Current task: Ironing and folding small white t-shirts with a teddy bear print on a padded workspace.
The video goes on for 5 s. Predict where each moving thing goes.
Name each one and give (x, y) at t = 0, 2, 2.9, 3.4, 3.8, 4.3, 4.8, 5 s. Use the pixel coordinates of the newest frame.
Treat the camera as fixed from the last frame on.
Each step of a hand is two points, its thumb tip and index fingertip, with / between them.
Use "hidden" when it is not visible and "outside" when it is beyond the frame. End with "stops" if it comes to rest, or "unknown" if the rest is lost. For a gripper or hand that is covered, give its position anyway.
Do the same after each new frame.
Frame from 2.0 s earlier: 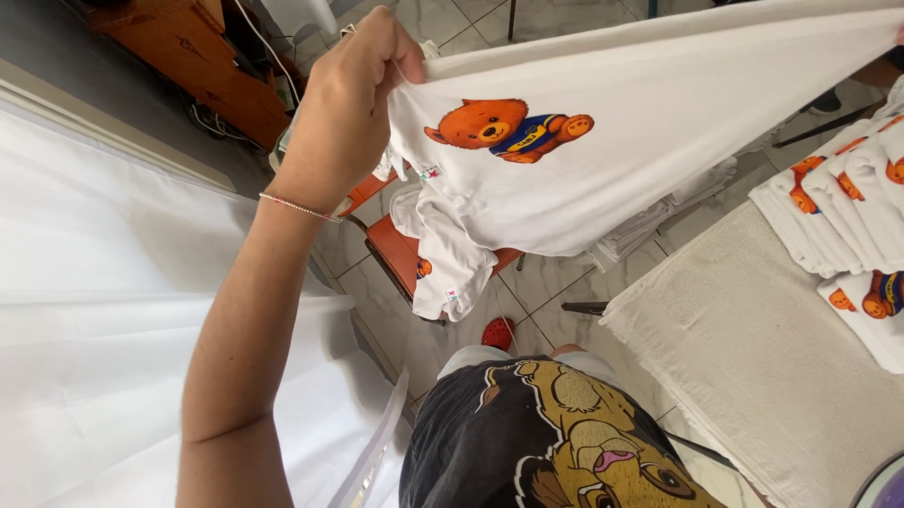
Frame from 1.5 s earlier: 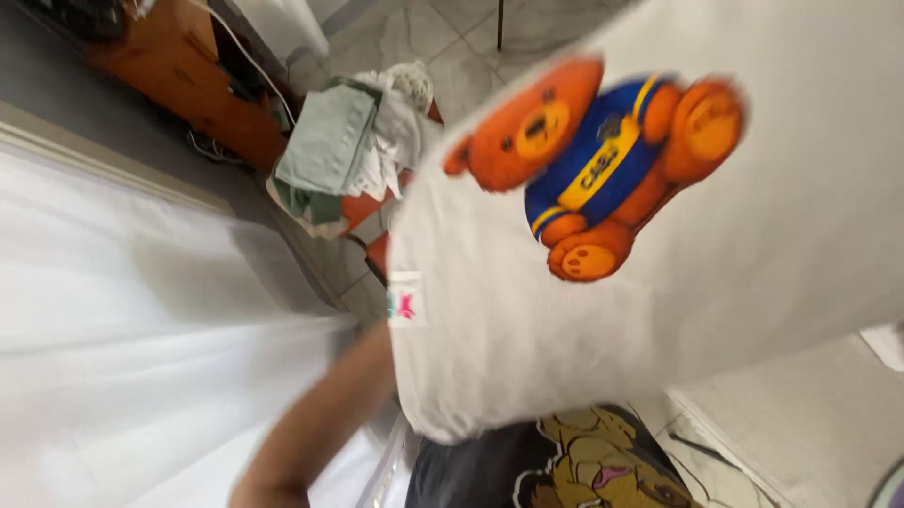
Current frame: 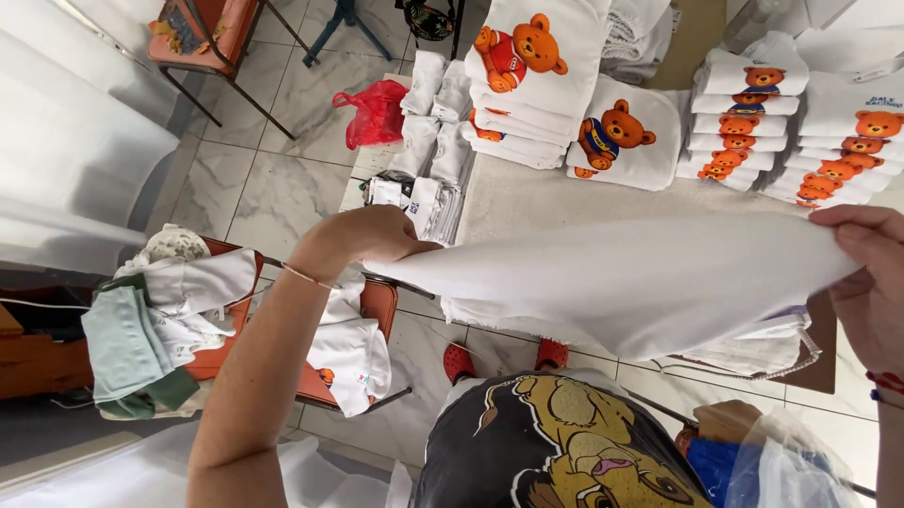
white cloth with blue-shirted teddy bear print: (621, 275) (696, 202) (590, 268) (591, 288) (589, 264) (588, 258) (627, 284) (604, 333)
left hand: (442, 248)/(397, 260) (474, 195)/(486, 203) (530, 252)/(526, 224) (500, 317)/(495, 299) (529, 213)/(515, 211) (554, 233)/(548, 221) (522, 265)/(519, 258) (509, 304)/(512, 301)

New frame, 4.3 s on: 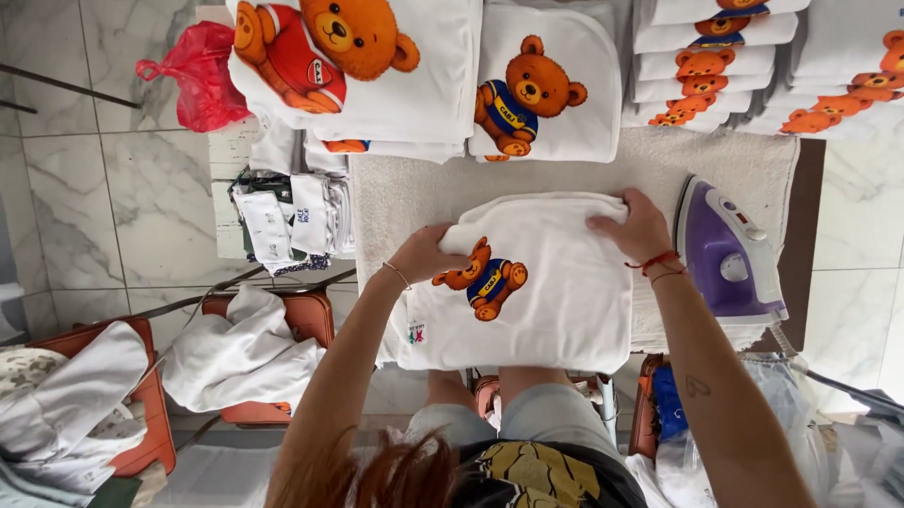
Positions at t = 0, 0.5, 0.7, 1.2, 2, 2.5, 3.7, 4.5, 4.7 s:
white cloth with blue-shirted teddy bear print: (520, 285) (565, 362) (545, 431) (522, 276) (530, 276) (522, 280) (515, 271) (522, 363) (520, 400)
left hand: (470, 272)/(462, 242) (428, 365)/(422, 364) (419, 445)/(420, 446) (432, 229)/(425, 217) (432, 342)/(420, 340) (426, 275)/(411, 265) (433, 216)/(410, 198) (403, 498)/(388, 488) outside
right hand: (589, 223)/(618, 193) (675, 374)/(688, 362) (699, 456)/(698, 440) (633, 229)/(646, 209) (627, 338)/(639, 348) (622, 266)/(638, 233) (620, 197)/(630, 179) outside outside/(813, 493)

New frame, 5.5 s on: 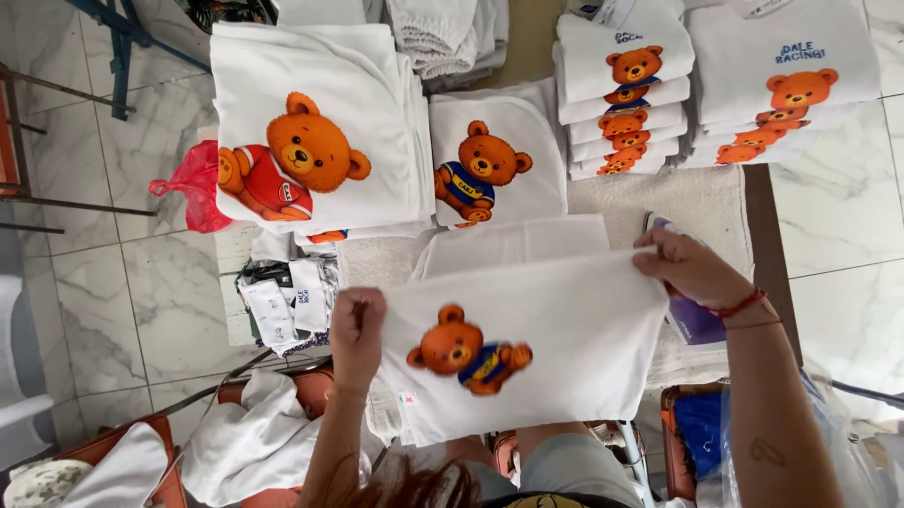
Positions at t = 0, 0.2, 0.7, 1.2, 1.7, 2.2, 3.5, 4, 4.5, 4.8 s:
white cloth with blue-shirted teddy bear print: (520, 339) (515, 322) (514, 323) (518, 336) (514, 335) (516, 338) (565, 489) (533, 440) (511, 378) (502, 343)
left hand: (375, 298)/(376, 299) (392, 259)/(386, 254) (433, 439)/(413, 433) (421, 452)/(395, 445) (418, 453)/(410, 452) (410, 456)/(406, 456) outside (93, 502)/(141, 482) (406, 498)/(397, 492) (403, 411)/(392, 405)
right hand: (638, 259)/(632, 257) (599, 226)/(609, 215) (609, 404)/(619, 405) (629, 430)/(622, 426) (648, 434)/(633, 429) (655, 431)/(649, 420) outside outside (662, 469)/(651, 460) (624, 367)/(628, 353)

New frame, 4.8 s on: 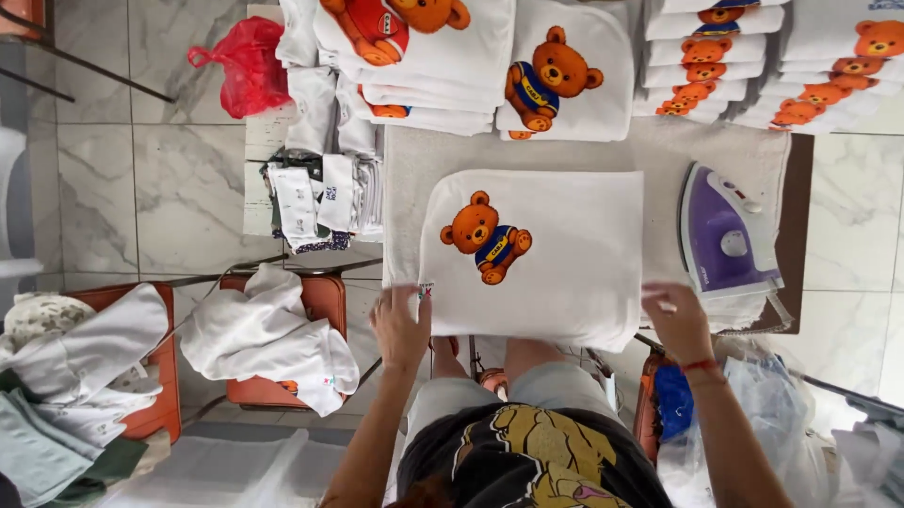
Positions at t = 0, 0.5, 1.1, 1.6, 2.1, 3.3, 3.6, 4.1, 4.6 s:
white cloth with blue-shirted teddy bear print: (533, 257) (535, 249) (529, 252) (532, 248) (533, 281) (553, 251) (545, 257) (585, 302) (540, 237)
left hand: (426, 302)/(417, 293) (461, 216)/(444, 210) (441, 229)/(449, 213) (473, 202)/(470, 190) (435, 363)/(420, 343) (473, 234)/(476, 240) (471, 250)/(457, 235) (460, 272)/(456, 261) (457, 259)/(440, 260)
right hand: (642, 300)/(647, 289) (630, 186)/(643, 179) (658, 204)/(667, 197) (640, 207)/(641, 197) (728, 331)/(734, 316) (640, 204)/(647, 191) (661, 213)/(662, 202) (754, 275)/(751, 249) (617, 265)/(640, 266)

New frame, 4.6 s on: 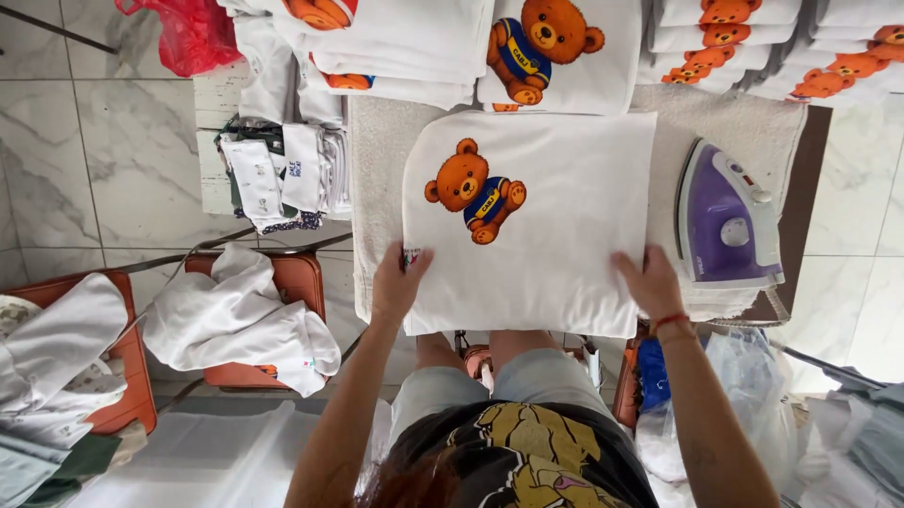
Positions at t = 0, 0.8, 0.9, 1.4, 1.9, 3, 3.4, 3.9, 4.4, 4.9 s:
white cloth with blue-shirted teddy bear print: (527, 223) (520, 234) (518, 229) (515, 230) (517, 237) (518, 231) (512, 237) (495, 227) (512, 232) (514, 233)
purple and white iron: (729, 219) (714, 250) (656, 278) (616, 201) (526, 205) (492, 163) (687, 191) (576, 276) (534, 250) (500, 229)
left hand: (435, 250)/(417, 248) (417, 299)/(406, 298) (419, 299)/(406, 295) (418, 305)/(405, 303) (410, 340)/(416, 339) (415, 335)/(421, 335) (412, 333)/(415, 340) (400, 333)/(405, 335) (398, 335)/(407, 339) (398, 340)/(409, 340)
right hand: (609, 254)/(633, 253) (715, 247)/(737, 225) (653, 283)/(670, 252) (605, 220)/(606, 177) (507, 231)/(507, 193) (466, 172)/(472, 134) (668, 189)/(685, 159) (571, 309)/(559, 276) (515, 277)/(515, 238) (456, 263)/(459, 224)

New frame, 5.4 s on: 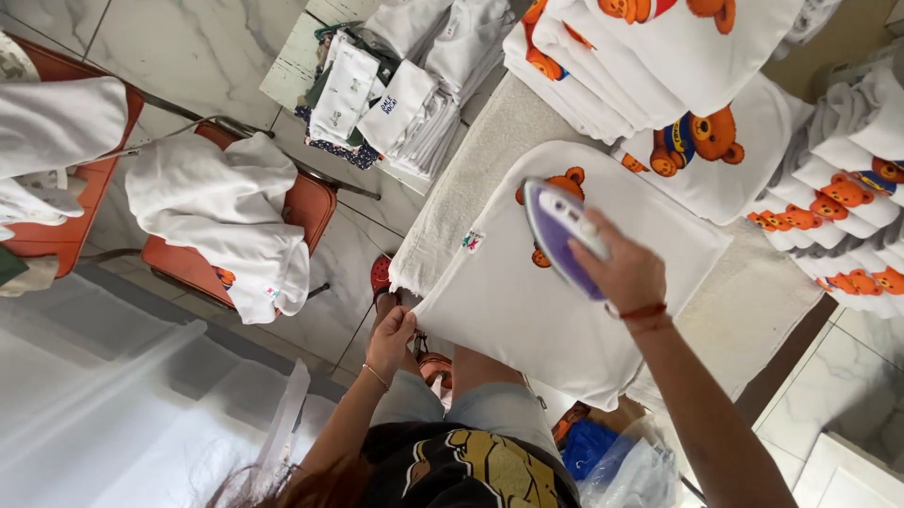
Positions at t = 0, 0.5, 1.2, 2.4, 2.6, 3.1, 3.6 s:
purple and white iron: (569, 237) (689, 316) (728, 342) (728, 342) (722, 341) (605, 281) (580, 314)
left hand: (408, 315)/(415, 321) (426, 286)/(423, 281) (599, 229)/(578, 213) (430, 308)/(443, 318) (427, 296)/(434, 293) (449, 294)/(430, 293) (439, 289)/(426, 289)
right hand: (564, 247)/(579, 217) (717, 306)/(737, 299) (691, 273)/(692, 275) (676, 416)/(655, 414) (752, 365)/(806, 363) (629, 291)/(648, 264) (579, 331)/(585, 306)

